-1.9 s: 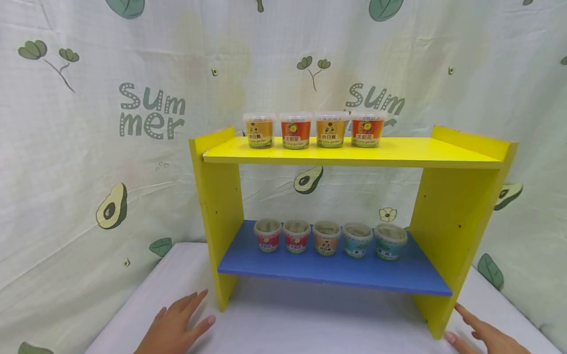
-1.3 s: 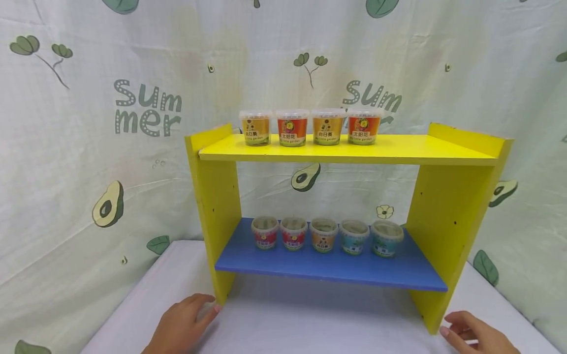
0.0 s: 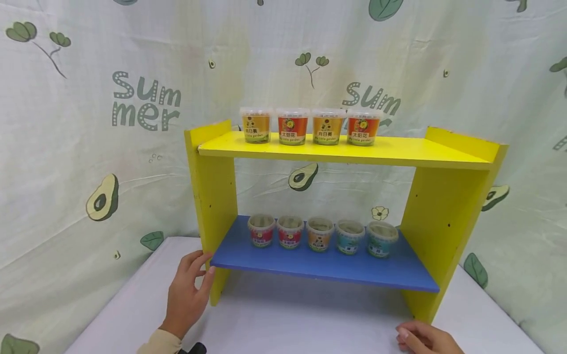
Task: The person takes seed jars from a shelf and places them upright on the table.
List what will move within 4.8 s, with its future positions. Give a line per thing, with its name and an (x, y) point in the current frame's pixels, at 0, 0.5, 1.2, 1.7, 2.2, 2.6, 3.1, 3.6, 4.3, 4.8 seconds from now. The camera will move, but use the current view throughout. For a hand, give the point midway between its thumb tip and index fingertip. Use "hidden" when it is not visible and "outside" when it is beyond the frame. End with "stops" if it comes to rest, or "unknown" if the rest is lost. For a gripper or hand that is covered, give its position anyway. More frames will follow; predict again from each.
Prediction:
left hand: (212, 264) (223, 248) (226, 247) (224, 249) (225, 253) stops
right hand: (402, 337) (398, 330) (398, 301) (411, 281) (416, 261) (422, 236) (422, 184) (427, 132) (398, 107) (381, 102)

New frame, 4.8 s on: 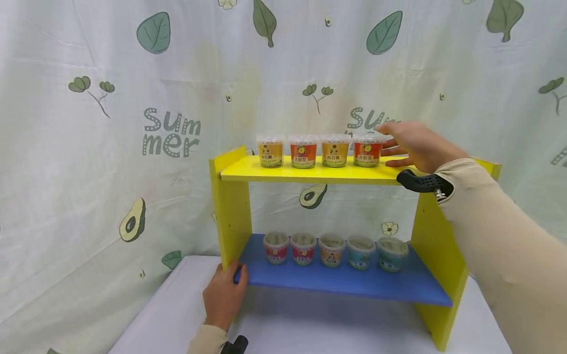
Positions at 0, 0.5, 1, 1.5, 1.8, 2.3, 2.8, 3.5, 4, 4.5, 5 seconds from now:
seed jar with red label: (368, 150) (368, 150) (367, 151) (374, 144) (377, 142) (379, 142) (379, 144) (373, 145) (375, 150) (369, 161) (351, 184)
right hand: (382, 126) (371, 136) (372, 138) (382, 131) (384, 127) (390, 127) (388, 127) (385, 127) (388, 131) (382, 144) (362, 166)

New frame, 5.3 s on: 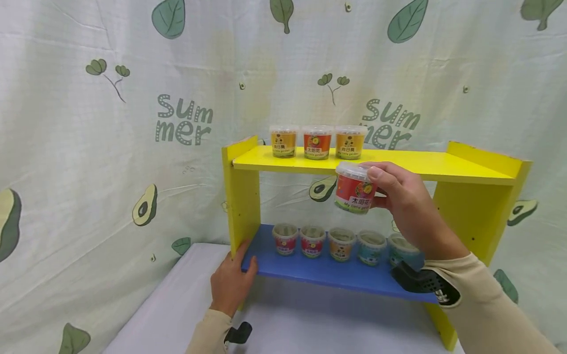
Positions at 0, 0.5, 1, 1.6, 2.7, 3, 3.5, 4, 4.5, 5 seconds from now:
seed jar with red label: (355, 189) (339, 219) (328, 257) (302, 276) (285, 296) (283, 300) (279, 310) (276, 312) (272, 315) (268, 318)
right hand: (366, 170) (352, 202) (338, 242) (311, 263) (290, 284) (288, 290) (283, 300) (281, 304) (276, 308) (273, 311)

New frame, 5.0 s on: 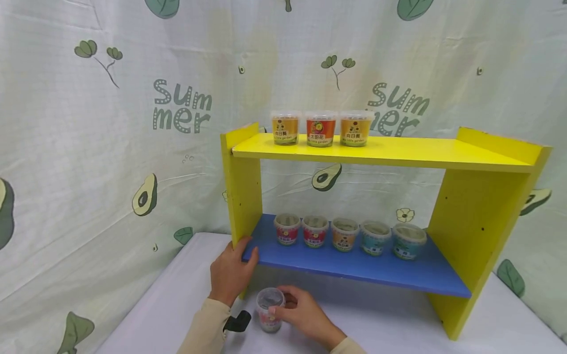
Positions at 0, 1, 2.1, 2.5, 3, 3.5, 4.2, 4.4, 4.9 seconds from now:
right hand: (275, 302) (275, 301) (276, 303) (277, 303) (277, 306) (284, 300) (303, 290) (308, 288) (311, 283)

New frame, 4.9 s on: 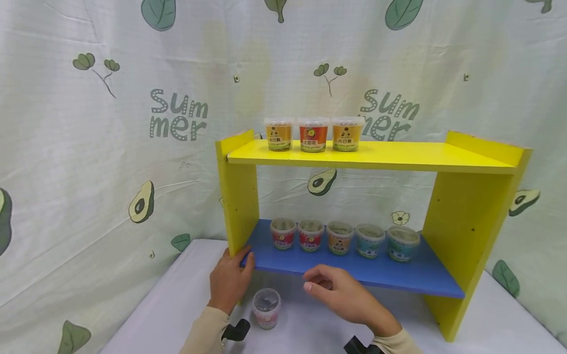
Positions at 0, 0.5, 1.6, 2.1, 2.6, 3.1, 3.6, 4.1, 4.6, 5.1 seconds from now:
right hand: (307, 286) (321, 266) (389, 173) (402, 135) (386, 130) (370, 120) (358, 118) (350, 115) (348, 117) (346, 124)

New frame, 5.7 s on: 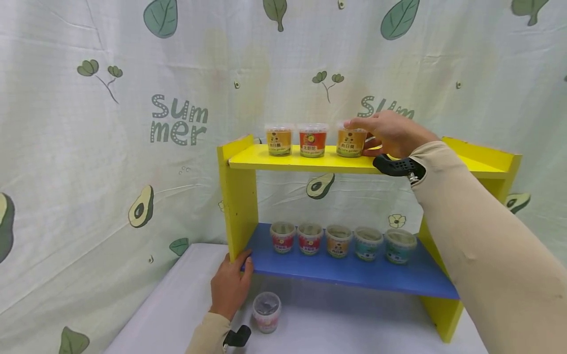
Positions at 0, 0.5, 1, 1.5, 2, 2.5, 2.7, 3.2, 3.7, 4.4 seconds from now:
seed jar with yellow label: (352, 140) (356, 136) (362, 130) (371, 122) (374, 125) (389, 128) (388, 133) (381, 168) (365, 232) (342, 270)
right hand: (350, 128) (353, 124) (367, 114) (379, 102) (385, 103) (399, 105) (400, 109) (395, 142) (376, 213) (351, 253)

